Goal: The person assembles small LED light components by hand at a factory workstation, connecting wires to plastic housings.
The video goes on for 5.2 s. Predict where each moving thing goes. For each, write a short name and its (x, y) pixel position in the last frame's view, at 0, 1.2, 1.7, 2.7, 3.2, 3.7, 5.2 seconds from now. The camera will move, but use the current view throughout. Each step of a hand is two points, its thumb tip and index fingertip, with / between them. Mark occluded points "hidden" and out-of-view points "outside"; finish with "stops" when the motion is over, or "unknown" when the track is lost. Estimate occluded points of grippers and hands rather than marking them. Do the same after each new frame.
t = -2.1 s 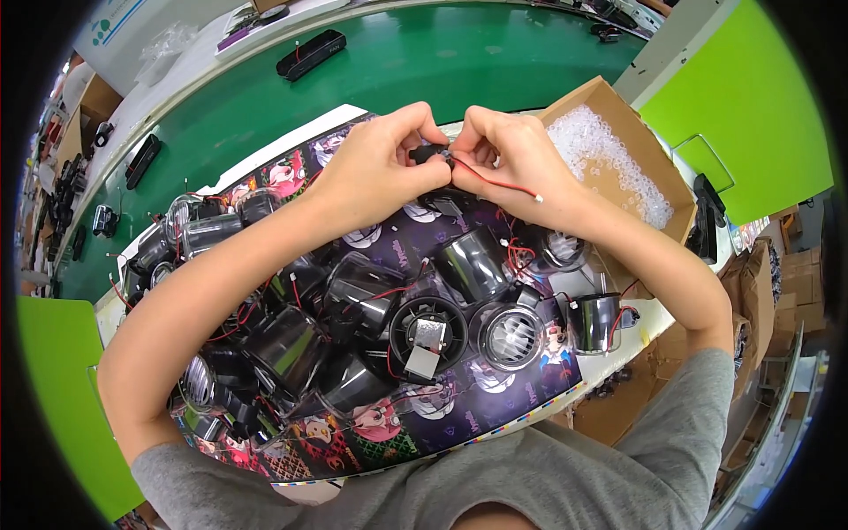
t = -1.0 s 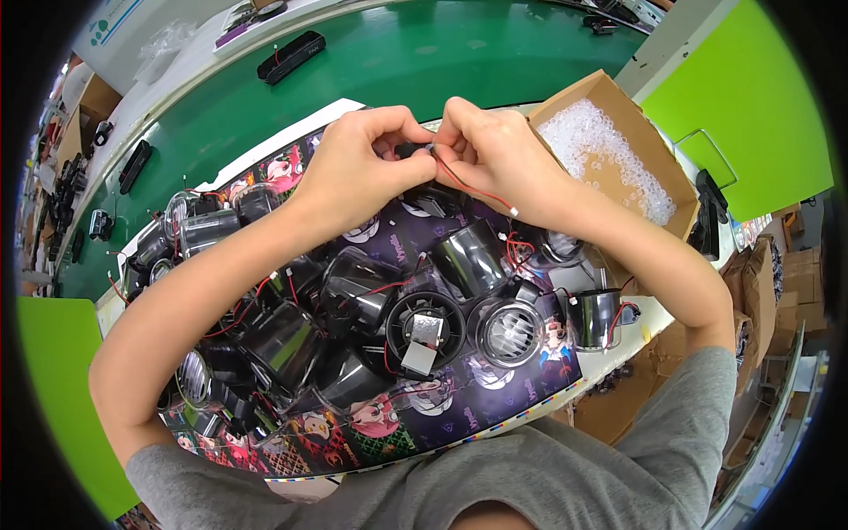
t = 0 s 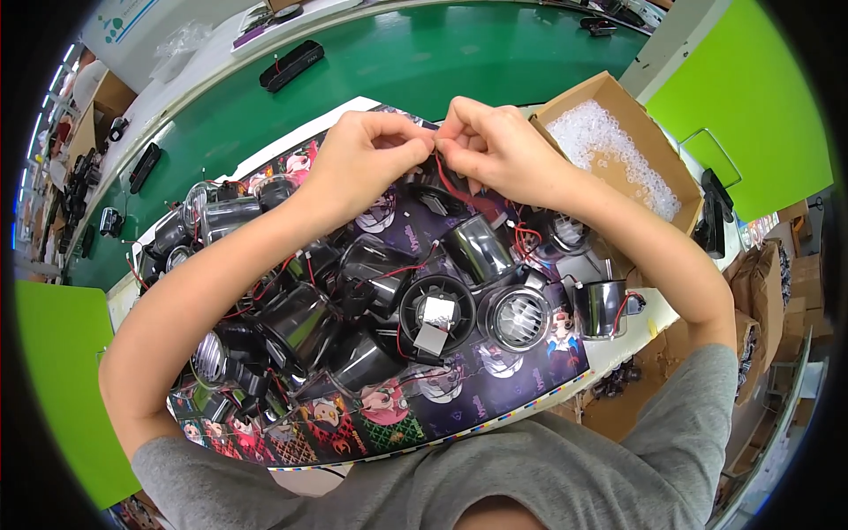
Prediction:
black cylindrical light housing with red wire: (439, 185) (451, 174) (418, 190) (427, 189) (425, 187) (421, 191) (440, 185)
small translucent plastic ring: hidden hidden (607, 151) (497, 81) (492, 93) (488, 85) hidden
left hand: (429, 145)/(430, 150) (395, 178)/(418, 136) (376, 172)/(358, 163) (481, 112)/(487, 111) (481, 115)/(485, 123) (476, 104)/(482, 114) (476, 142)/(478, 141)
right hand: (446, 151)/(453, 147) (544, 107)/(522, 97) (612, 153)/(612, 152) (508, 83)/(513, 81) (503, 88)/(502, 80) (508, 79)/(507, 37) (512, 78)/(511, 77)

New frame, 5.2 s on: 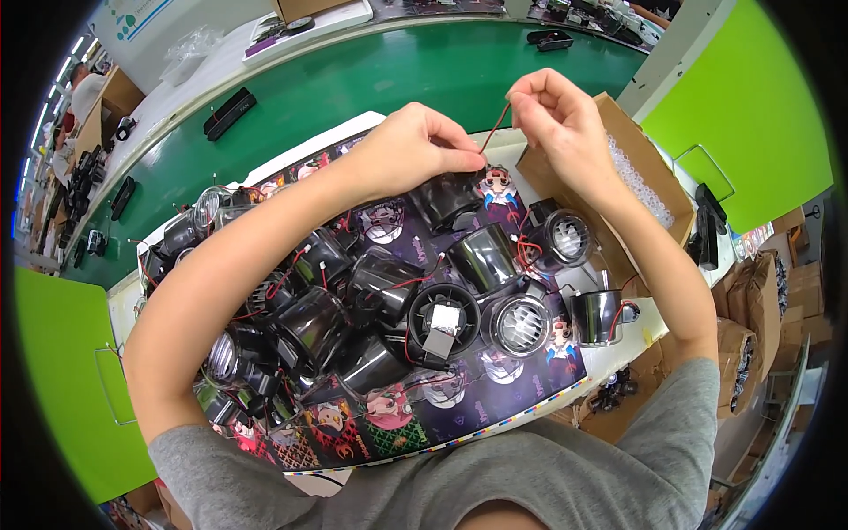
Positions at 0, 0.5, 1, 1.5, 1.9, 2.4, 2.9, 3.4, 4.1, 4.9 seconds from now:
black cylindrical light housing with red wire: (445, 199) (455, 199) (450, 207) (454, 203) (456, 193) (454, 198) (464, 195) (461, 190) (454, 199) (456, 192)
small translucent plastic ring: hidden hidden hidden (466, 167) (473, 149) (469, 147) (475, 153) hidden hidden (470, 150)
left hand: (480, 160)/(481, 158) (470, 176)/(475, 154) (468, 170)/(478, 162) (484, 182)/(489, 148) (466, 164)/(461, 163) (469, 168)/(465, 170) (483, 191)/(456, 170) (475, 199)/(444, 167) (466, 153)/(456, 167) (458, 152)/(452, 160)
right hand: (515, 101)/(513, 99) (500, 123)/(485, 113) (480, 160)/(472, 151) (491, 159)/(476, 151) (486, 144)/(473, 137) (481, 156)/(470, 151) (480, 161)/(475, 155) (484, 164)/(482, 154) (478, 162)/(476, 152) (482, 151)/(479, 152)

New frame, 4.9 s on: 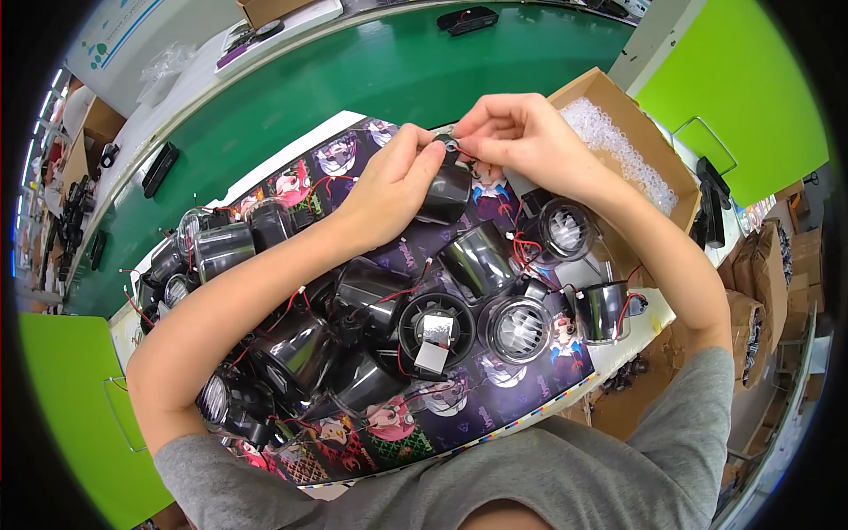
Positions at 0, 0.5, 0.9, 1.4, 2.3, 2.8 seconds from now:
left hand: (440, 147)/(435, 154) (441, 144)/(428, 149) (452, 155)/(430, 150) (452, 163)/(428, 146) stops
right hand: (465, 144)/(462, 145) (467, 143)/(458, 137) (474, 148)/(468, 145) (477, 155)/(474, 150) (478, 159)/(486, 158) (470, 164)/(484, 151)

